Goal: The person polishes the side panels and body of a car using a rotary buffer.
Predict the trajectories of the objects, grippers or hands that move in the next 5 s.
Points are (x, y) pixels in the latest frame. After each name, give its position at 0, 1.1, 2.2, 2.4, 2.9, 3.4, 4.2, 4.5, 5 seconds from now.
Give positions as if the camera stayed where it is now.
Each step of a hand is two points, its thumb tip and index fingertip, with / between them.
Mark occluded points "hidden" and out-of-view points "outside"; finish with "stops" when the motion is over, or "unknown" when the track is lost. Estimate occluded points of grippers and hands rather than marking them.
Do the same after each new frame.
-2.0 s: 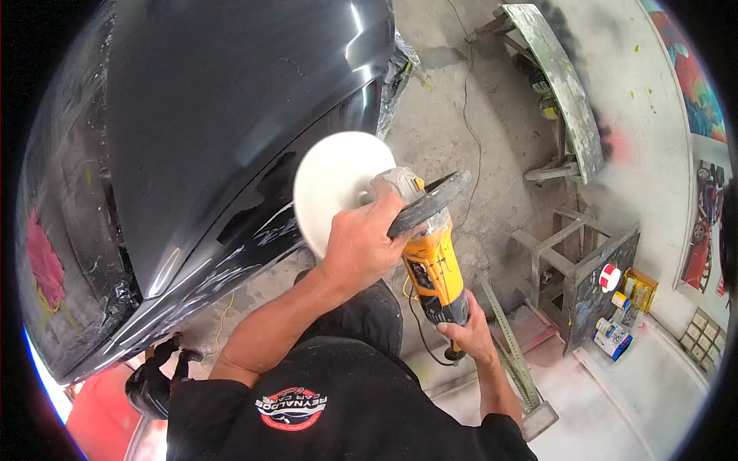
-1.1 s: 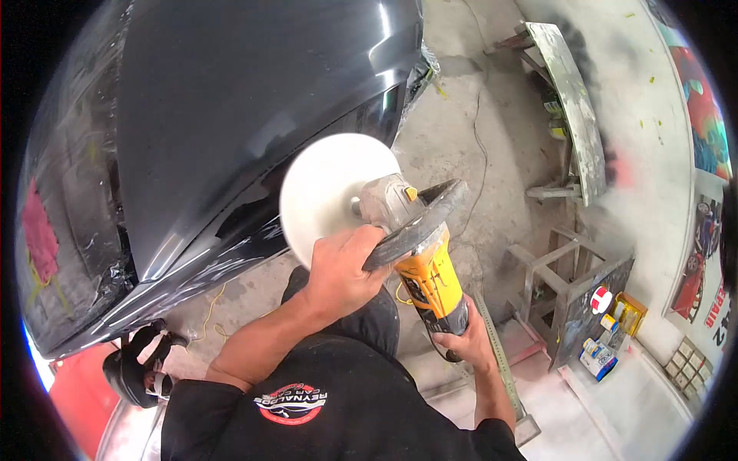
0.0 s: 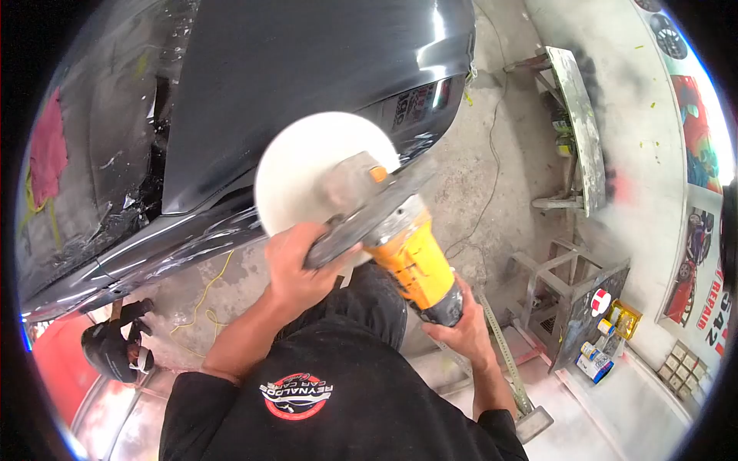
yellow rotary buffer with white pad: (381, 219) (502, 171) (496, 196) (515, 169) (491, 175) (359, 238) (510, 147) (499, 149) (367, 209)
left hand: (356, 247)/(330, 234) (518, 141)/(509, 126) (512, 183)/(503, 171) (533, 150)/(522, 137) (506, 163)/(497, 147) (332, 270)/(308, 255) (514, 125)/(499, 114) (497, 130)/(481, 115) (331, 235)/(312, 218)
right hand: (424, 327)/(452, 271) (499, 251)/(503, 236) (493, 286)/(498, 260) (514, 253)/(514, 234) (494, 268)/(499, 240) (403, 339)/(427, 282) (531, 243)/(537, 217) (537, 249)/(545, 219) (433, 339)/(462, 281)

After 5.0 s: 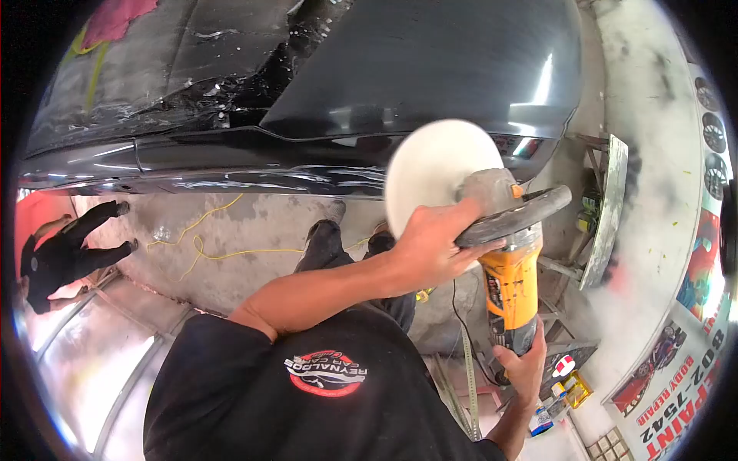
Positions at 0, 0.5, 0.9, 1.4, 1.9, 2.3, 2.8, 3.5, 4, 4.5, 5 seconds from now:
yellow rotary buffer with white pad: (503, 230) (376, 236) (490, 229) (576, 219) (581, 223) (507, 245) (354, 262) (375, 267) (472, 268) (276, 256) (260, 262)
left hand: (495, 245)/(482, 223) (337, 276)/(305, 259) (485, 245)/(470, 226) (590, 210)/(579, 197) (594, 212)/(587, 199) (505, 264)/(494, 245) (313, 301)/(298, 284) (344, 298)/(344, 290) (472, 275)/(473, 265) (230, 288)/(227, 290) (222, 292)/(220, 294)
right hand: (497, 347)/(526, 309) (404, 369)/(453, 316) (481, 351)/(516, 309) (565, 306)/(574, 283) (566, 301)/(573, 285) (500, 355)/(528, 321) (363, 384)/(411, 346) (362, 364)/(400, 330) (417, 339)/(441, 320) (269, 340)/(311, 317) (245, 332)/(280, 311)

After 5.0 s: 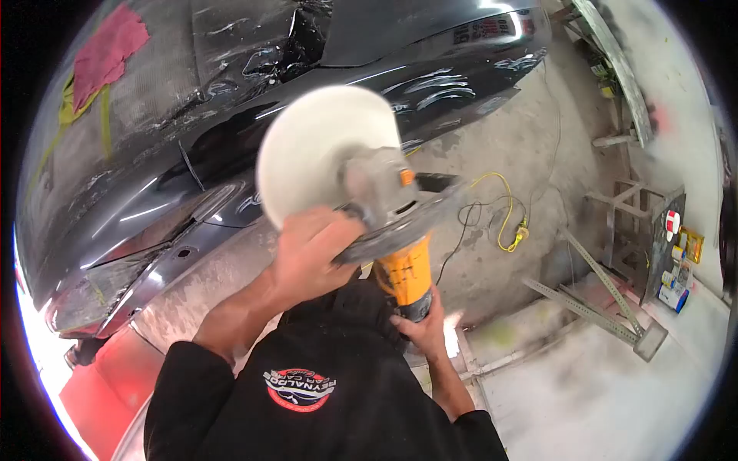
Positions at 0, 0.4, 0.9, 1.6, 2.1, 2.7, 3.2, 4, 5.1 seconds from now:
yellow rotary buffer with white pad: (381, 207) (402, 193) (252, 259) (331, 234) (306, 248) (251, 256) (352, 225) (305, 250) (411, 192)
left hand: (357, 246)/(359, 235) (389, 231)/(389, 218) (220, 326)/(216, 325) (306, 274)/(304, 271) (276, 301)/(269, 300) (238, 328)/(231, 324) (327, 264)/(321, 260) (272, 293)/(270, 295) (388, 219)/(390, 203)
right hand: (392, 319)/(419, 276) (403, 302)/(428, 266) (295, 342)/(322, 300) (334, 318)/(361, 287) (322, 323)/(351, 292) (285, 327)/(308, 289) (352, 311)/(384, 281) (326, 328)/(358, 296) (400, 292)/(432, 261)

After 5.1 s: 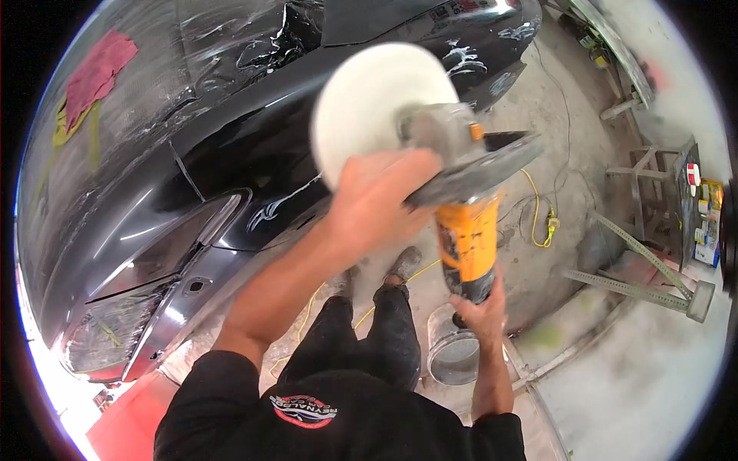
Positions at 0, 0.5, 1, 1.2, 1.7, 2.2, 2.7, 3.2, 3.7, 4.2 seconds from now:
yellow rotary buffer with white pad: (447, 171) (416, 186) (451, 174) (391, 220) (311, 283) (290, 302) (299, 296) (326, 275) (304, 286) (305, 295)
left hand: (431, 196)/(432, 171) (388, 227)/(386, 208) (435, 198)/(431, 186) (360, 268)/(352, 259) (276, 333)/(263, 332) (268, 357)/(259, 351) (276, 349)/(261, 345) (301, 326)/(293, 326) (285, 343)/(278, 339) (284, 350)/(288, 343)
right hand: (450, 297)/(480, 256) (435, 322)/(469, 271) (473, 304)/(500, 262) (428, 338)/(460, 294) (355, 372)/(387, 335) (334, 375)/(362, 338) (341, 370)/(369, 335) (349, 356)/(379, 323) (330, 368)/(358, 335) (326, 369)/(351, 336)

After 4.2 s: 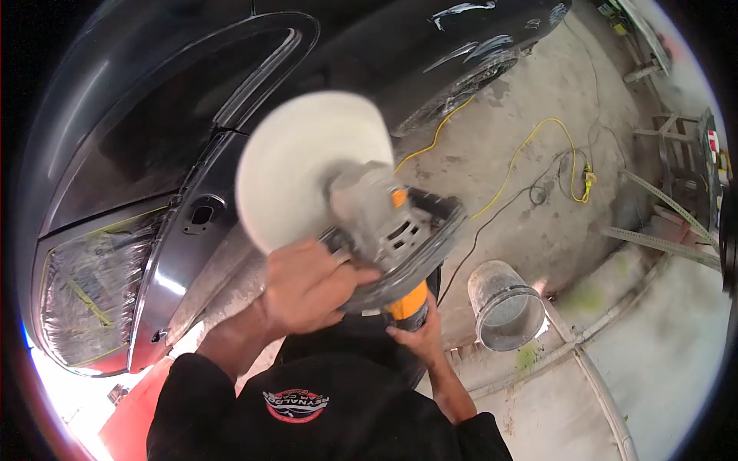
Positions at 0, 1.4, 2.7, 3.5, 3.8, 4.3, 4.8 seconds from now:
yellow rotary buffer with white pad: (369, 213) (429, 152) (440, 122) (513, 56) (448, 68) (150, 232) (205, 206)
left hand: (348, 291)/(363, 273) (380, 225)/(345, 214) (437, 187)/(425, 167) (538, 76)/(554, 26) (480, 120)/(502, 57) unknown
right hand: (388, 330)/(417, 281) (465, 324)/(518, 268) (452, 290)/(493, 237) (511, 251)/(534, 200) (470, 291)/(498, 229) (316, 381)/(341, 285) (335, 366)/(355, 277)

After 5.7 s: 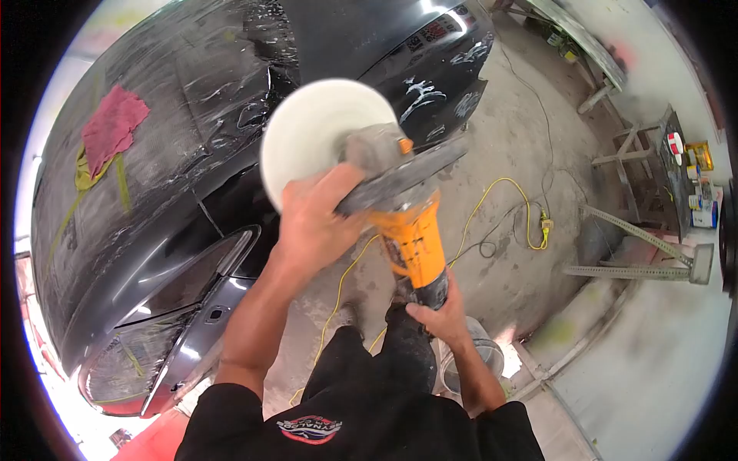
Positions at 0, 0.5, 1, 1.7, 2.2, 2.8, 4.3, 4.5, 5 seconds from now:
yellow rotary buffer with white pad: (386, 187) (387, 182) (340, 267) (458, 167) (472, 145) (402, 213) (530, 97) (538, 78) (543, 35)
left hand: (366, 199)/(362, 184) (363, 204)/(364, 186) (326, 301)/(318, 302) (447, 170)/(448, 158) (466, 147)/(462, 131) (386, 244)/(388, 234) (534, 77)/(532, 71) (543, 56)/(541, 48) (541, 9)/(536, 3)
right hand: (407, 307)/(433, 261) (411, 300)/(431, 259) (366, 363)/(394, 322) (480, 272)/(497, 237) (487, 250)/(505, 219) (451, 312)/(469, 264) (549, 183)/(550, 167) (560, 162)/(556, 152) (567, 94)/(562, 94)

